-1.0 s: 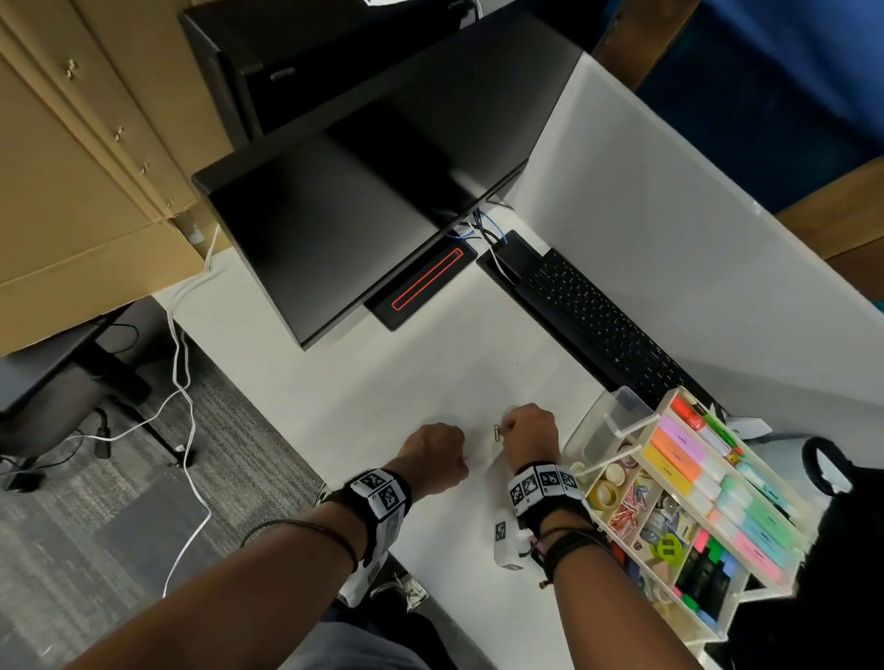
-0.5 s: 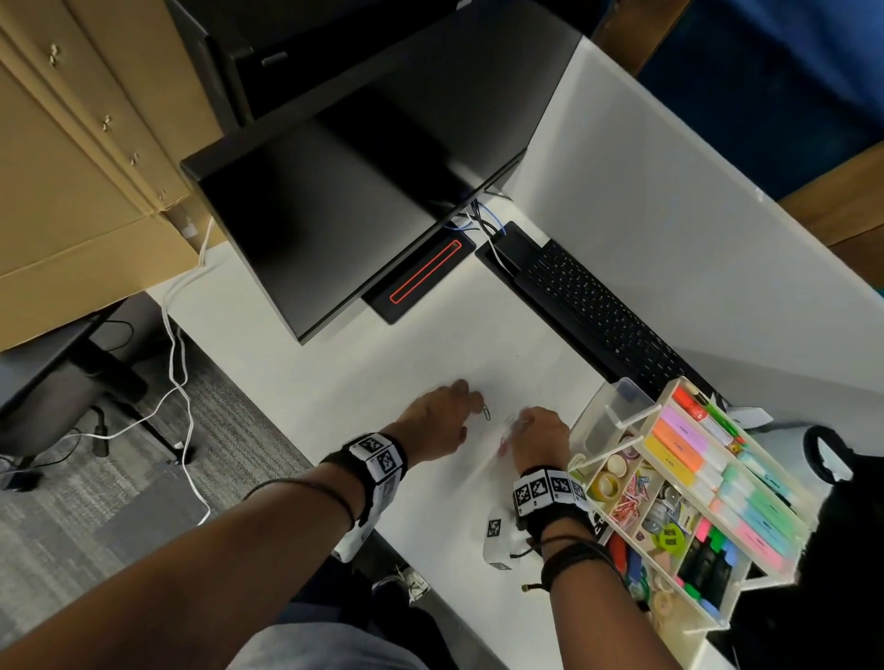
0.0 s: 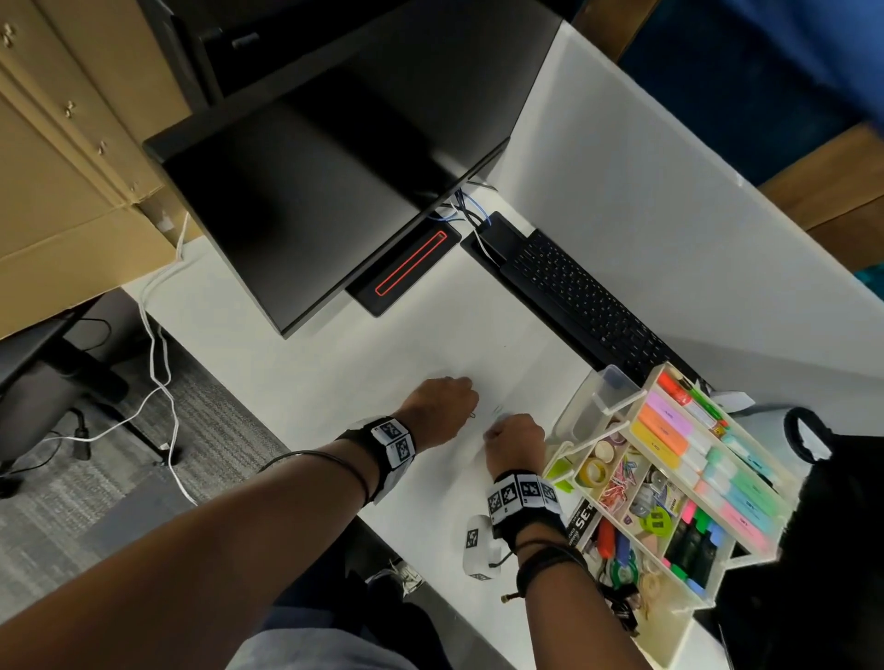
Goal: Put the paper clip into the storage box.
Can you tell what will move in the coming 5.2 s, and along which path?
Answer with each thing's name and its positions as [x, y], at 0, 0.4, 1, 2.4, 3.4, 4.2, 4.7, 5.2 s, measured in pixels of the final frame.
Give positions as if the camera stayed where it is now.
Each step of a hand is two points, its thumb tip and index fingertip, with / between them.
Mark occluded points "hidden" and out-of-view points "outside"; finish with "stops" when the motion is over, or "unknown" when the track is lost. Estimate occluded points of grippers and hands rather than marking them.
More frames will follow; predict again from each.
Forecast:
small dark paper clip: [474, 413] [463, 415] [455, 418] hidden hidden hidden hidden hidden
clear plastic storage box with stationery: [663, 497] [663, 497] [663, 497] [653, 506] [648, 542] [639, 579] [651, 528] [629, 413]
left hand: [455, 410]/[456, 412] [459, 412]/[450, 414] [448, 415]/[443, 424] [605, 372]/[589, 387] [666, 385]/[639, 397] [581, 564]/[609, 504] [575, 500]/[604, 453] [547, 399]/[572, 370]
right hand: [495, 431]/[495, 431] [490, 415]/[500, 409] [497, 419]/[487, 415] [778, 520]/[786, 516] [733, 629]/[732, 618] [683, 652]/[681, 653] [768, 607]/[722, 583] [694, 483]/[663, 485]

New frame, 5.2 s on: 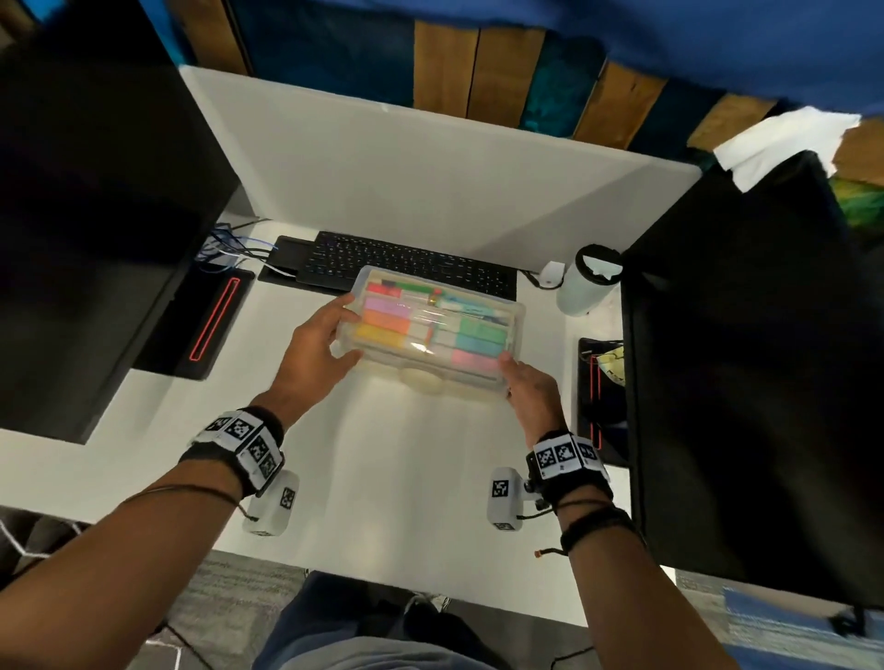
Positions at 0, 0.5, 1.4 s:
left hand: [360, 360]/[357, 324] [400, 370]/[343, 348] [407, 376]/[430, 398]
right hand: [502, 354]/[491, 371] [508, 344]/[495, 358] [527, 350]/[536, 358]

